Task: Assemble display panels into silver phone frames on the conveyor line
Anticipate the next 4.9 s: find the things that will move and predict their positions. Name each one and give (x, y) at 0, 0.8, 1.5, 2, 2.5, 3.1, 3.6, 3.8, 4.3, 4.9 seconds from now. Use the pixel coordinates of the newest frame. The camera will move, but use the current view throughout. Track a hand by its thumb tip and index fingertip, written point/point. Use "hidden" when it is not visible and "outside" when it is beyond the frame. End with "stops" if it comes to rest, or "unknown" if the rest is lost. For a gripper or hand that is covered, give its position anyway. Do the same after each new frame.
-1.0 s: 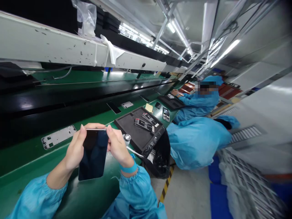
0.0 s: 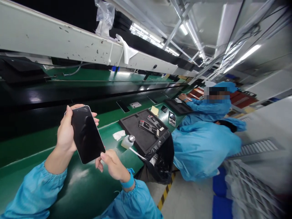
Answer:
silver phone frame: (87, 134) (94, 134) (125, 108) (123, 107) hidden hidden hidden hidden hidden hidden
black display panel: (87, 134) (94, 134) (125, 108) (123, 107) hidden hidden hidden hidden hidden hidden
assembled phone with black screen: (123, 106) (123, 106) (123, 106) (138, 101) (135, 98) (154, 112) (155, 113) (154, 112) (147, 102) (143, 102)
left hand: (69, 105)/(83, 107) (76, 106)/(88, 108) (119, 92)/(117, 93) (119, 97)/(114, 96) unknown
right hand: (101, 153)/(97, 171) (89, 162)/(85, 172) (157, 133)/(147, 138) (132, 104)/(136, 101) (131, 105)/(136, 100) (156, 130)/(149, 144) (149, 136)/(139, 149) (152, 131)/(142, 146) (159, 116)/(151, 123) (159, 124)/(160, 121)

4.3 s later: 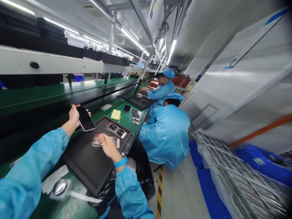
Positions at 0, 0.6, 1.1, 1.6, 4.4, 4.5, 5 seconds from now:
assembled phone with black screen: (85, 119) (98, 113) stops
silver phone frame: (106, 107) (106, 107) (106, 104) (25, 157) outside outside outside
black display panel: (116, 130) (116, 130) (115, 131) hidden outside hidden outside
left hand: (75, 101)/(82, 104) (103, 102)/(99, 100) (109, 102)/(106, 99) outside/(19, 131) unknown
right hand: (97, 133)/(96, 143) (118, 134)/(119, 130) (118, 136)/(121, 129) unknown

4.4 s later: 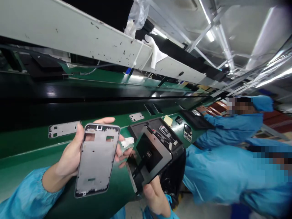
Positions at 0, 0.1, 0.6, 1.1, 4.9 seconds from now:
silver phone frame: (97, 159) (102, 148) (91, 135) (102, 140) (139, 114)
black display panel: (148, 158) (133, 155) (119, 153) (110, 136) (139, 114)
left hand: (83, 116)/(114, 118) (83, 117)/(107, 112) (68, 111)/(85, 104) (99, 126)/(101, 115) (150, 99)/(146, 97)
right hand: (136, 188)/(128, 150) (128, 188)/(128, 148) (120, 180)/(119, 147) (107, 162)/(112, 131) (184, 134)/(186, 132)

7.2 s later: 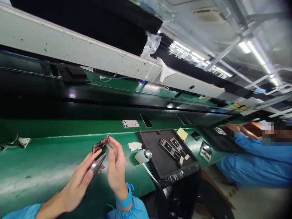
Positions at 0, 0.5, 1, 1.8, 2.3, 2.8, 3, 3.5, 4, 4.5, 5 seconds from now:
silver phone frame: (97, 163) (85, 162) (110, 177) (76, 147) (82, 147) (87, 149) (94, 152) (87, 150) (90, 182) (86, 171) (86, 162)
black display panel: (100, 147) (95, 137) (121, 147) (106, 162) (102, 159) (99, 155) (100, 144) (88, 150) (89, 183) (85, 172) (85, 163)
left hand: (92, 169)/(100, 151) (91, 148)/(97, 142) (102, 151)/(119, 150) (53, 129)/(69, 117) (70, 135)/(78, 122) (83, 137)/(84, 124) (94, 140)/(93, 128) (77, 128)/(89, 125) (80, 159)/(102, 154) (81, 135)/(90, 137) (43, 131)/(78, 128)
right hand: (112, 149)/(108, 139) (121, 148)/(120, 154) (127, 155)/(114, 160) (107, 184)/(105, 153) (103, 182)/(101, 151) (99, 186)/(100, 150) (96, 177)/(100, 142) (88, 164)/(93, 138) unknown

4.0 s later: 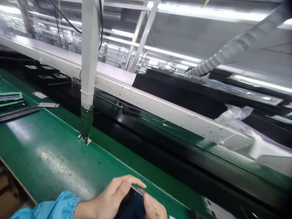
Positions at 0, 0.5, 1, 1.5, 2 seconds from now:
silver phone frame: (131, 206) (128, 193) (130, 185) (128, 181) (131, 176)
black display panel: (131, 206) (128, 193) (130, 185) (128, 181) (131, 176)
left hand: (133, 177)/(146, 190) (139, 159)/(141, 165) (121, 142)/(135, 151) (115, 144)/(132, 150) (121, 141)/(132, 146)

